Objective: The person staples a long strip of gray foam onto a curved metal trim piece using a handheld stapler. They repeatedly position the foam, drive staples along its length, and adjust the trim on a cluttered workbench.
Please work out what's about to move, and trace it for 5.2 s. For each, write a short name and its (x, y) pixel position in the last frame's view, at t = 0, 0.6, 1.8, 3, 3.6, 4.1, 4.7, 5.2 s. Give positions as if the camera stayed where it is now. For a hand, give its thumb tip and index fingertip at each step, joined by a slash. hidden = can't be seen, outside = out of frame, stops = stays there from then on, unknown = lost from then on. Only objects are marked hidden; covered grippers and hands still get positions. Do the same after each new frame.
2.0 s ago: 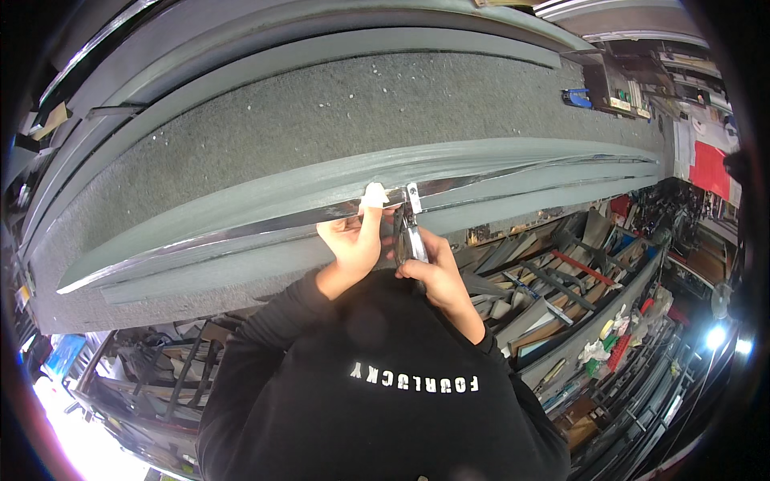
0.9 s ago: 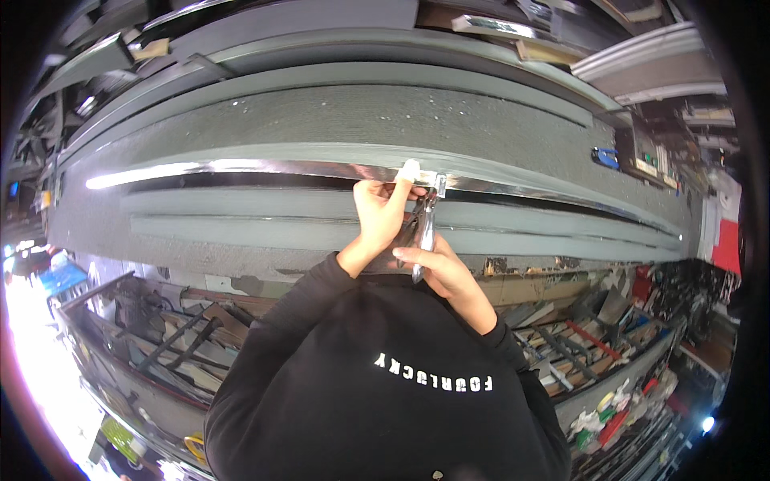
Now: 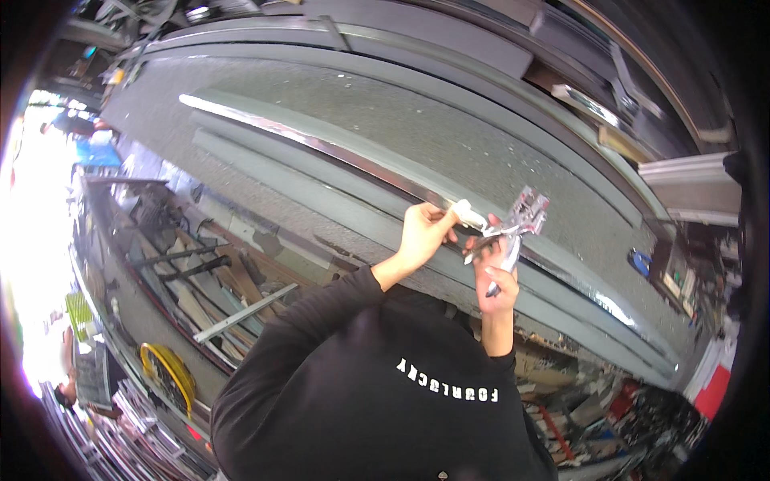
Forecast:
chrome plier-style stapler: (517, 226) (517, 248) (200, 147) (198, 143) (200, 144) (196, 151) (209, 139) (198, 119)
long gray pleated strip with shiny metal trim: (443, 198) (366, 171) (228, 108) (227, 110) (223, 108) (236, 108) (238, 103) (240, 103)
left hand: (458, 211)/(457, 222) (225, 107)/(225, 119) (195, 110)/(198, 114) (191, 118)/(191, 121) (190, 114)/(189, 119) (202, 99)/(209, 113) (203, 88)/(206, 90) (210, 78)/(215, 69)
right hand: (488, 275)/(494, 221) (494, 289)/(495, 238) (177, 172)/(203, 154) (180, 156)/(193, 146) (179, 159)/(200, 143) (170, 171)/(188, 159) (178, 162)/(207, 148) (169, 150)/(196, 123)

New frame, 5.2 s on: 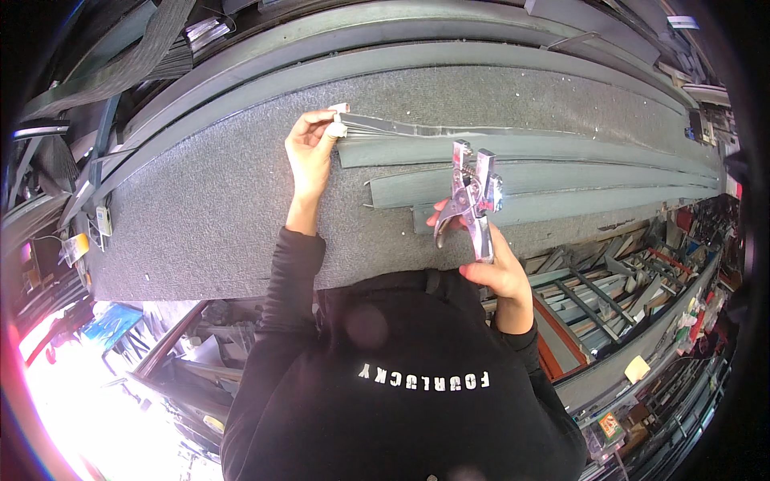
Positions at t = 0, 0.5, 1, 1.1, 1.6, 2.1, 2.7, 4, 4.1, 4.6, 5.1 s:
chrome plier-style stapler: (470, 197) (457, 159) (465, 149) (460, 158) (451, 185) (452, 207) (418, 226) (419, 227) (417, 228) (422, 237) (422, 233)
long gray pleated strip with shiny metal trim: (511, 144) (512, 152) (515, 152) (512, 152) (501, 159) (497, 155) (495, 157) stops
left hand: (340, 125)/(335, 107) (325, 157)/(334, 147) (354, 210)/(356, 201) (360, 229)/(354, 218) (385, 188)/(388, 187) (386, 177)/(385, 173) (382, 193)/(378, 179) (392, 197)/(391, 205) (391, 194)/(391, 206) (390, 197)/(381, 177) (393, 208)/(382, 186)
right hand: (463, 274)/(444, 204) (468, 244)/(420, 169) (497, 225)/(426, 167) (495, 225)/(422, 174) (443, 249)/(421, 178) (445, 269)/(428, 203) (423, 275)/(406, 225) (410, 263)/(406, 244) (410, 264)/(407, 232) (416, 285)/(414, 240) (418, 277)/(414, 236)

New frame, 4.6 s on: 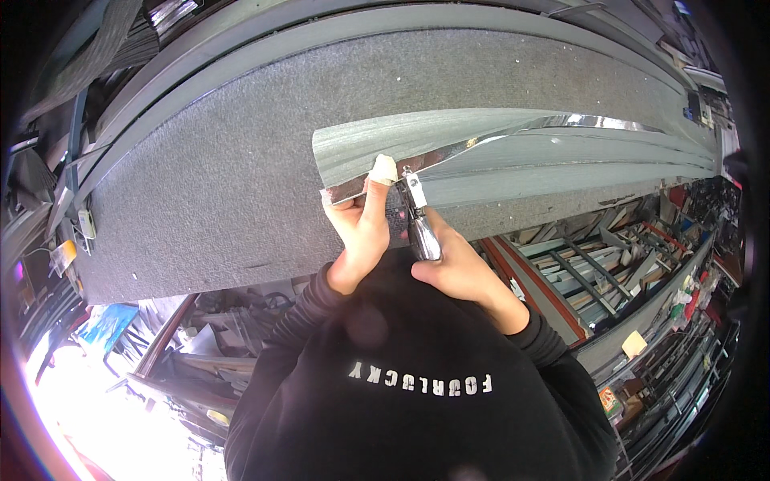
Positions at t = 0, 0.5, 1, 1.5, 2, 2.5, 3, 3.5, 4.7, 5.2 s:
chrome plier-style stapler: (417, 214) (418, 210) (416, 211) (423, 211) (419, 211) (426, 217) (498, 168) (609, 100) (602, 145) (660, 139)
long gray pleated strip with shiny metal trim: (491, 127) (490, 130) (490, 130) (490, 130) (489, 131) (492, 128) (556, 113) (530, 111) (604, 149) (640, 146)
left hand: (382, 173)/(371, 151) (386, 185)/(372, 160) (387, 180)/(380, 165) (382, 184)/(372, 161) (383, 179)/(371, 160) (378, 169)/(365, 147) (340, 147)/(345, 145) (296, 175)/(301, 162) (580, 152)/(577, 160) (557, 155)/(558, 167)
right hand: (413, 267)/(409, 217) (415, 258)/(409, 213) (412, 261)/(408, 199) (420, 259)/(415, 200) (419, 251)/(407, 211) (428, 267)/(418, 206) (499, 229)/(506, 186) (607, 133)/(608, 112) (605, 179)/(613, 147) (662, 164)/(662, 142)

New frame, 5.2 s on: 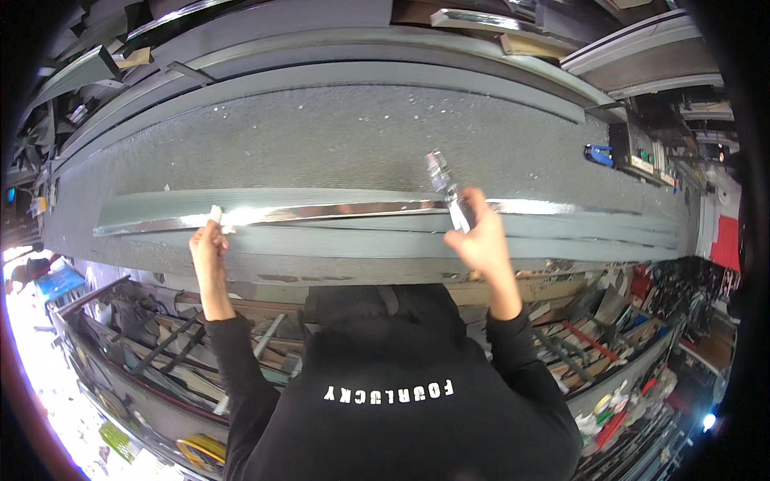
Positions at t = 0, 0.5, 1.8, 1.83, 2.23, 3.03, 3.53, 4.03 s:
chrome plier-style stapler: (449, 190) (442, 215) (407, 279) stops
long gray pleated strip with shiny metal trim: (385, 206) (414, 210) (407, 221) stops
left hand: (212, 216)/(219, 229) (374, 211)/(382, 225) (382, 247)/(393, 253) (381, 246)/(393, 253) (384, 236)/(392, 248) (385, 234)/(392, 250) (386, 242)/(395, 258) (386, 240)/(394, 258)
right hand: (450, 234)/(461, 197) (454, 255)/(458, 211) (392, 309)/(394, 286) (392, 309)/(394, 288) (390, 307)/(395, 285) (396, 319)/(400, 282) (399, 317)/(400, 274) (392, 312)/(398, 282)

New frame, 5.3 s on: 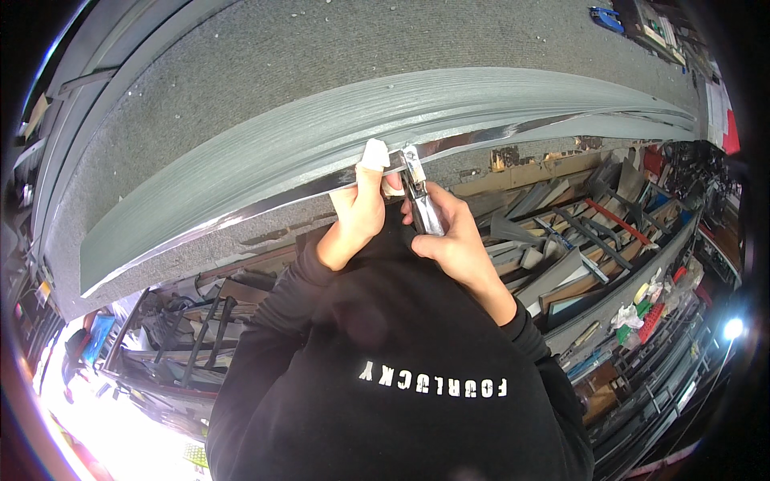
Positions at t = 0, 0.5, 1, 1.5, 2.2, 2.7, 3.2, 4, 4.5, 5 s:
chrome plier-style stapler: (417, 189) (421, 200) (633, 114) (620, 87) (616, 92) (654, 101) (662, 139) (646, 158) (644, 148) (637, 145)
long gray pleated strip with shiny metal trim: (397, 119) (400, 112) (445, 112) (471, 104) (593, 95) (627, 100) (637, 103) (639, 114) (640, 112) (638, 108)
left hand: (369, 150)/(389, 167) (363, 133)/(384, 155) (352, 140)/(378, 153) (281, 161)/(294, 166) (590, 95)/(577, 103) (602, 98)/(595, 103) (640, 102)/(641, 111) (650, 129)/(651, 130) (651, 130)/(650, 126) (647, 126)/(647, 119)
right hand: (411, 241)/(404, 195) (424, 249)/(421, 192) (617, 160)/(620, 124) (628, 117)/(628, 91) (627, 125)/(624, 103) (660, 124)/(655, 98) (666, 161)/(665, 131) (649, 179)/(640, 150) (646, 169)/(638, 145) (637, 165)/(631, 154)

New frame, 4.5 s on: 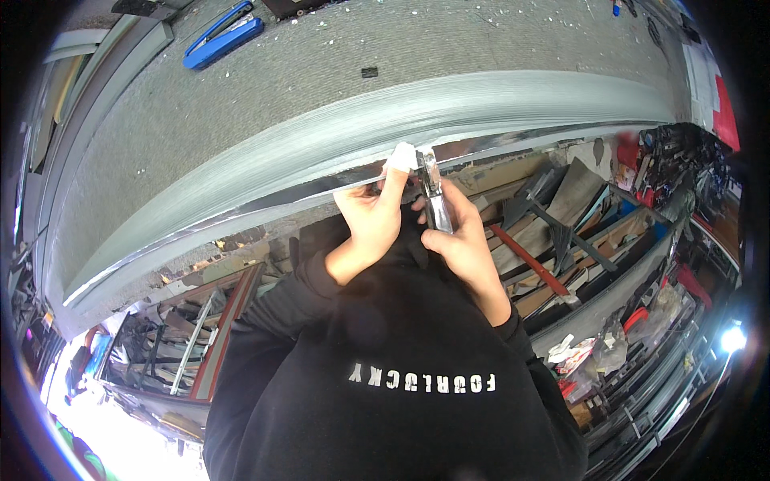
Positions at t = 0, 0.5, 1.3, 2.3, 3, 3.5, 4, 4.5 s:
left hand: (400, 163)/(400, 155) (390, 158)/(390, 142) (391, 155)/(387, 138) (387, 152)/(385, 135) (390, 161)/(390, 146) stops
right hand: (422, 233)/(421, 187) (412, 225)/(413, 203) (408, 243)/(404, 197) (414, 251)/(421, 185) (424, 244)/(420, 186) (415, 237)/(413, 180) (425, 241)/(420, 177) (410, 235)/(411, 177)

